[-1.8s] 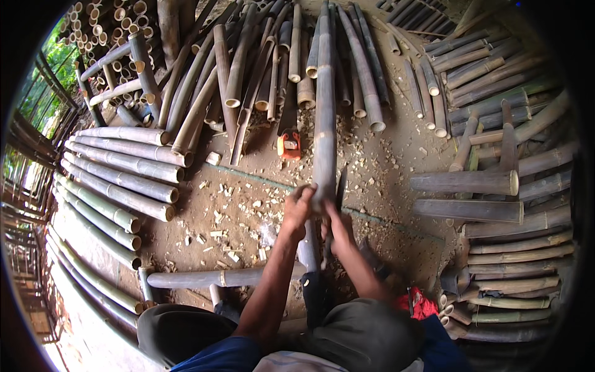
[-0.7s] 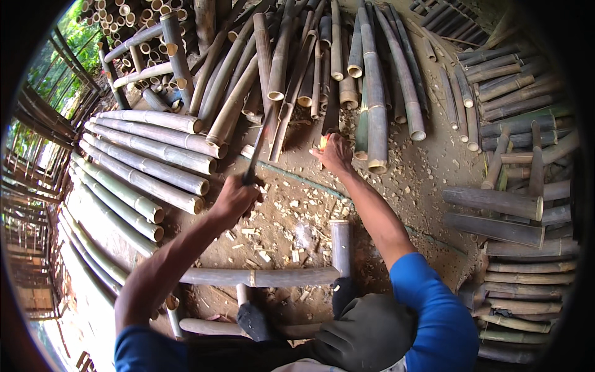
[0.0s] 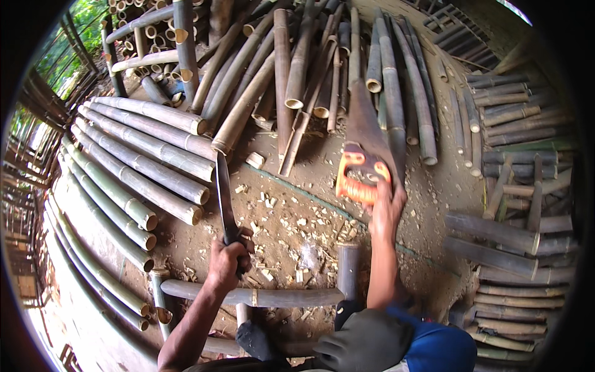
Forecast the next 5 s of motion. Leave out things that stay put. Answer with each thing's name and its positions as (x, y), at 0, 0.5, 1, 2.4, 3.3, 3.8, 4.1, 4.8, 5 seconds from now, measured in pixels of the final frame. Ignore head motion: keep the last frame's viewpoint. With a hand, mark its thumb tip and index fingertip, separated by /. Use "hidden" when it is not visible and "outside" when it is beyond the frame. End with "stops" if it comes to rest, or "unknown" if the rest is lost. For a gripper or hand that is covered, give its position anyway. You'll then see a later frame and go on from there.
black-handled machete: (226, 206) (244, 208) (298, 193) (345, 238) (334, 241) (327, 240) stops
hand saw with orange handle: (365, 144) (322, 91) (323, 131) stops
frayed wooden club mallet: hidden hidden hidden (391, 346) (390, 282) (396, 247) (418, 251) (415, 246) (463, 223)
left hand: (245, 249)/(249, 234) (262, 255)/(267, 237) (311, 208)/(319, 217) (333, 243)/(322, 254) (319, 244)/(309, 241) (316, 241)/(301, 237) stops
right hand: (381, 178)/(381, 172) (322, 117)/(321, 114) (414, 193)/(415, 185) (366, 355)/(378, 348) (381, 306)/(395, 292) (395, 271)/(399, 249) (422, 286)/(409, 268) (418, 295)/(413, 260) (442, 274)/(454, 226)

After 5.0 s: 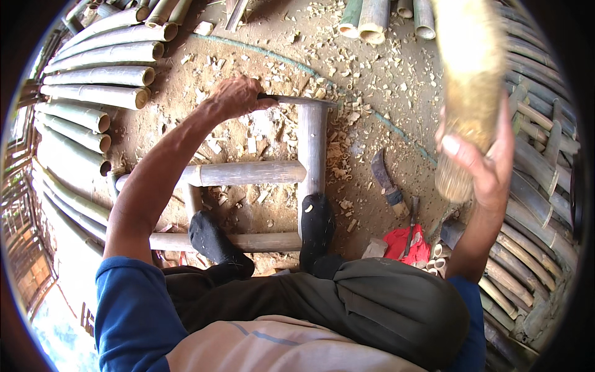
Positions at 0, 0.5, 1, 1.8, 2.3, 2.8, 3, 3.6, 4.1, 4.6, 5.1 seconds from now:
black-handled machete: (284, 99) (287, 97) (293, 99) (286, 104) (202, 106) (200, 120) stops
frayed wooden club mallet: (472, 84) (526, 45) hidden (370, 182) (368, 186) (372, 176) (378, 173) (372, 198) stops
ladder-like bamboo frame: (206, 175) (206, 175) (206, 175) (206, 175) (206, 175) (205, 165) (210, 159) (204, 185) (196, 167) (195, 169) (200, 173)
small pale wood block: (204, 29) (204, 29) (204, 29) (204, 29) (204, 29) (204, 29) (204, 29) (234, 64) (262, 100) hidden hidden
left hand: (273, 102)/(259, 100) (278, 102)/(256, 100) (285, 104)/(265, 103) (280, 108)/(261, 109) (196, 119)/(188, 114) (278, 170)/(268, 151) (284, 167)/(276, 150) (201, 31)/(210, 21) (255, 95)/(254, 94) (295, 99)/(297, 98) (218, 65)/(221, 59)

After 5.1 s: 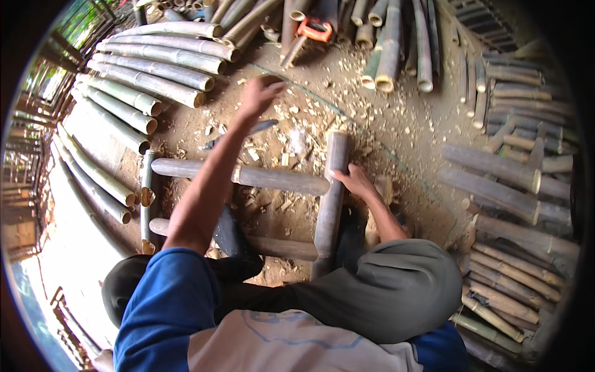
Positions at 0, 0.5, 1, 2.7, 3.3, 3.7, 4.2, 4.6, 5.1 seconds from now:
black-handled machete: (251, 130) (251, 130) (251, 130) hidden (480, 255) (384, 153) (323, 108) (321, 128) (325, 131)
frayed wooden club mallet: (384, 193) (384, 193) (384, 193) (384, 193) (384, 193) (384, 193) (378, 227) (395, 214) (392, 176)
left hand: (284, 86)/(285, 83) outside (315, 295)/(331, 271) (420, 344)/(422, 334) (453, 360)/(450, 352) (383, 169)/(381, 178) (314, 120)/(307, 121) (312, 130)/(298, 133) (317, 133)/(303, 134)
right hand: (332, 173)/(348, 171) (365, 205)/(371, 195) (222, 141)/(226, 135) (463, 276)/(472, 274) (483, 264)/(486, 268) (391, 188)/(398, 175) (362, 243)/(383, 236) (393, 227)/(400, 218) (391, 200)/(397, 185)

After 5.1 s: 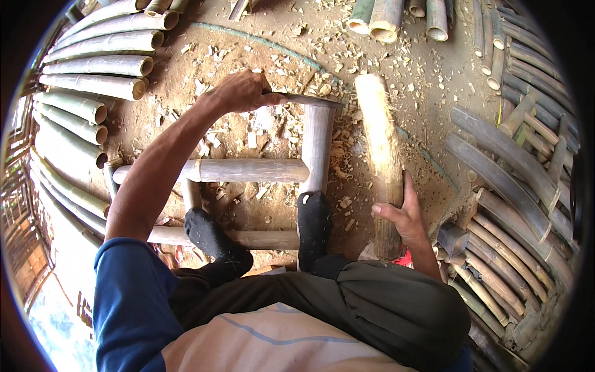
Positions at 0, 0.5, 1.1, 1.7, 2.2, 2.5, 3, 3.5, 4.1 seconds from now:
black-handled machete: (293, 98) (295, 97) (285, 100) (290, 97) (291, 99) (292, 100) (311, 66) (279, 147) (281, 143)
frayed wooden club mallet: (385, 163) (364, 106) (475, 26) hidden hidden (393, 52) (477, 86) (431, 133) (402, 136)
left hand: (282, 102)/(265, 102) (287, 102)/(259, 100) (277, 103)/(259, 108) (282, 103)/(262, 107) (286, 103)/(272, 106) (280, 108)/(266, 112) (283, 45)/(269, 48) (261, 155)/(254, 145) (260, 150)/(254, 142)
right hand: (381, 204)/(392, 171) (366, 140)/(372, 106) (436, 83)/(448, 37) unknown

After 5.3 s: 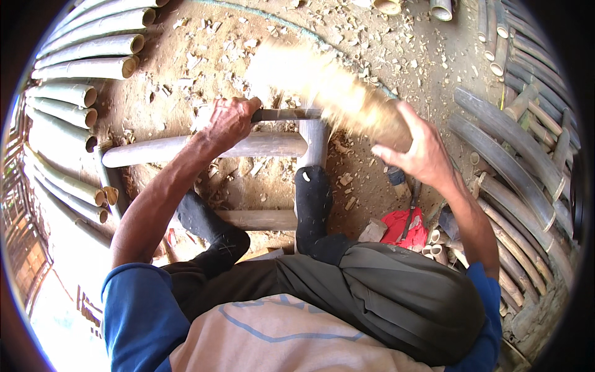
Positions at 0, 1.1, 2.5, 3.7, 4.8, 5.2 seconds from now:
black-handled machete: (279, 114) (279, 109) (283, 106) (279, 111) (285, 71) (284, 70)
frayed wooden club mallet: (339, 98) (349, 121) (341, 172) (418, 28) (464, 59) (429, 11)
left hand: (253, 117)/(249, 113) (248, 104)/(249, 107) (255, 106)/(252, 104) (267, 126)/(255, 129) (274, 75)/(252, 75) (276, 73)/(248, 75)
right hand: (377, 153)/(386, 104) (378, 119)/(374, 102) (370, 129)/(375, 116) (414, 102)/(431, 72) (452, 118)/(465, 57) (429, 48)/(431, 22)

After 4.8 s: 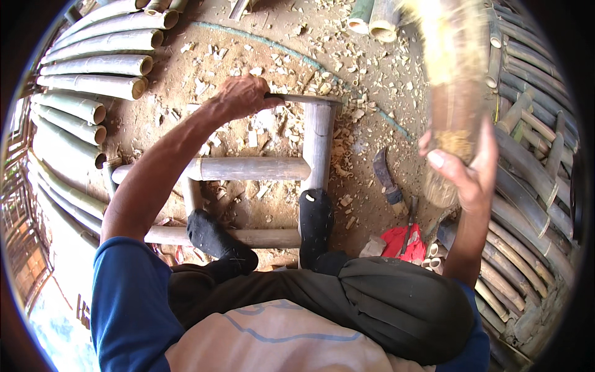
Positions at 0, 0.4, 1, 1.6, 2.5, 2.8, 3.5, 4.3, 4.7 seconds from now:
black-handled machete: (290, 98) (289, 97) (297, 98) (293, 97) (303, 109) (284, 143) (282, 137) stops
frayed wooden club mallet: (456, 93) (426, 44) (546, 88) (492, 65) (429, 106) (397, 113) (338, 154) (347, 149) (325, 197)
left hand: (279, 102)/(259, 101) (282, 100)/(255, 101) (289, 102)/(261, 102) (286, 103)/(269, 104) (284, 108)/(276, 105) (265, 147)/(263, 139) (255, 131)/(253, 137) (259, 133)/(258, 135) (258, 135)/(257, 136)
right hand: (442, 151)/(457, 89) (424, 83)/(428, 52) unknown

